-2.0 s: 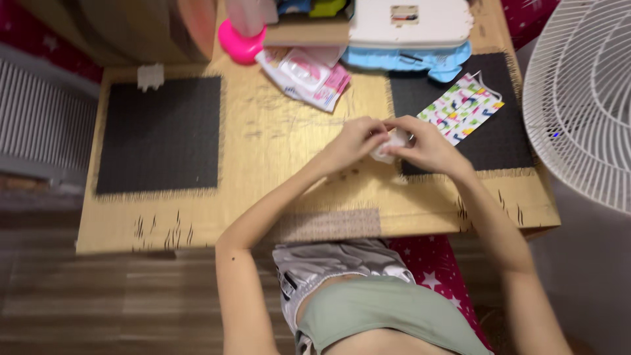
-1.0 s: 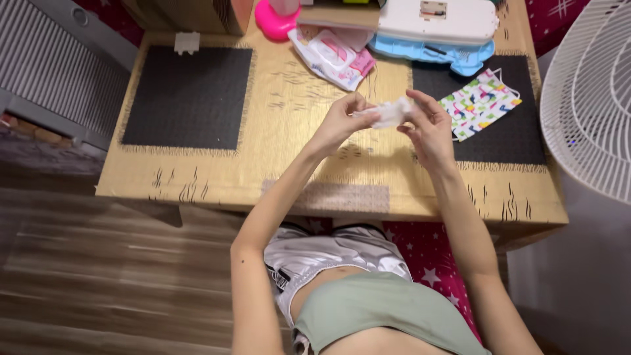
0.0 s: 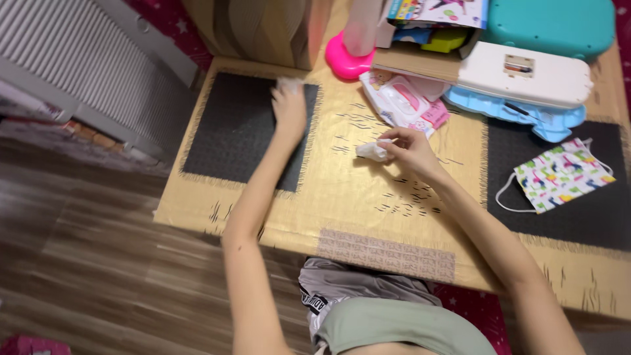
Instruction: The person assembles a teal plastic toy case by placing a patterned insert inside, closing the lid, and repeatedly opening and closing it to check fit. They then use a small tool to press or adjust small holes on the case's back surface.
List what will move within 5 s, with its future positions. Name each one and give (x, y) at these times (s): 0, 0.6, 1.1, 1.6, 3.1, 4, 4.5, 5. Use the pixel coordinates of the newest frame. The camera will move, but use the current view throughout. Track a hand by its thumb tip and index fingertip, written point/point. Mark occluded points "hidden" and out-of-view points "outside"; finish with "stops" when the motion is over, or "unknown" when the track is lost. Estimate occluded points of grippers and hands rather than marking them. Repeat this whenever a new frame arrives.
crumpled white wipe: (373, 151) (477, 153) (491, 118) (481, 103) stops
small white plastic battery cover: (288, 86) (495, 68) (492, 62) stops
pink and white wet wipes pack: (405, 102) (405, 102) (405, 102) (403, 112) (410, 142) (408, 139) (410, 140) (413, 140)
left hand: (295, 95)/(296, 82) (490, 65)/(483, 56) (455, 78)/(460, 68) (399, 111)/(396, 101) (399, 143)/(398, 137) (415, 135)/(415, 136) (410, 139)/(405, 138) (392, 122)/(389, 125)
right hand: (382, 144)/(380, 140) (494, 149)/(494, 146) (499, 119)/(509, 120) (441, 117)/(441, 105) (418, 143)/(409, 136) (426, 146)/(424, 135) (427, 147)/(417, 141) (412, 148)/(408, 138)

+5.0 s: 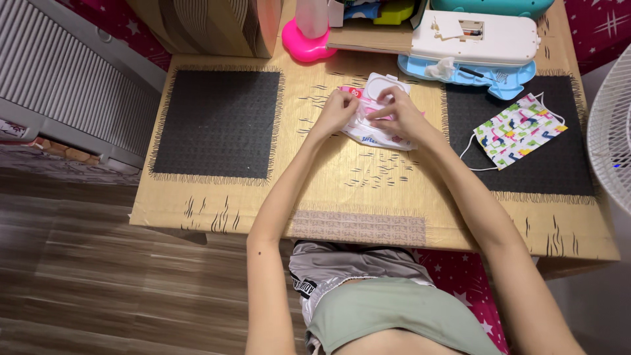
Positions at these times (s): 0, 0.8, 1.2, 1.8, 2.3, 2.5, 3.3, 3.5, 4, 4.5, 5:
pink and white wet wipes pack: (375, 119) (369, 118) (368, 120) (366, 122) (361, 120) (361, 120) (361, 120) (361, 120) (368, 118) (360, 111) (364, 110)
unfolded white wet wipe: hidden hidden hidden (378, 109) (397, 105) (389, 126) (494, 143) (451, 158) (432, 100) (402, 90) (391, 113)
white wet wipe: hidden hidden hidden hidden hidden hidden (333, 154) (351, 133) (375, 110) hidden hidden
left hand: (356, 102)/(354, 106) (371, 120)/(357, 101) (365, 114)/(359, 102) (370, 113)/(363, 104) (388, 117)/(384, 102) (394, 132)/(391, 124) (330, 145)/(333, 134) (344, 125)/(338, 112) (385, 121)/(369, 95) (374, 113)/(370, 98) (361, 96)/(360, 95)
right hand: (378, 126)/(372, 117) (374, 116)/(375, 112) (375, 111)/(381, 114) (388, 97)/(385, 104) (412, 99)/(402, 103) (405, 118)/(398, 122) (525, 117)/(513, 116) (452, 130)/(452, 111) (435, 83)/(458, 65) (406, 80)/(438, 59) (390, 101)/(392, 93)

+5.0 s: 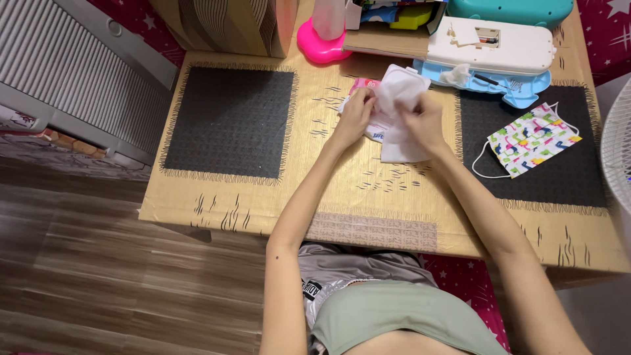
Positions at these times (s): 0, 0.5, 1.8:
pink and white wet wipes pack: (379, 112) (387, 112) (405, 128)
unfolded white wet wipe: (402, 118) (409, 127) (423, 146)
left hand: (374, 100)/(373, 98) (384, 102)/(382, 104) (403, 118)/(383, 73)
right hand: (402, 106)/(405, 99) (404, 106)/(418, 79) (432, 121)/(439, 111)

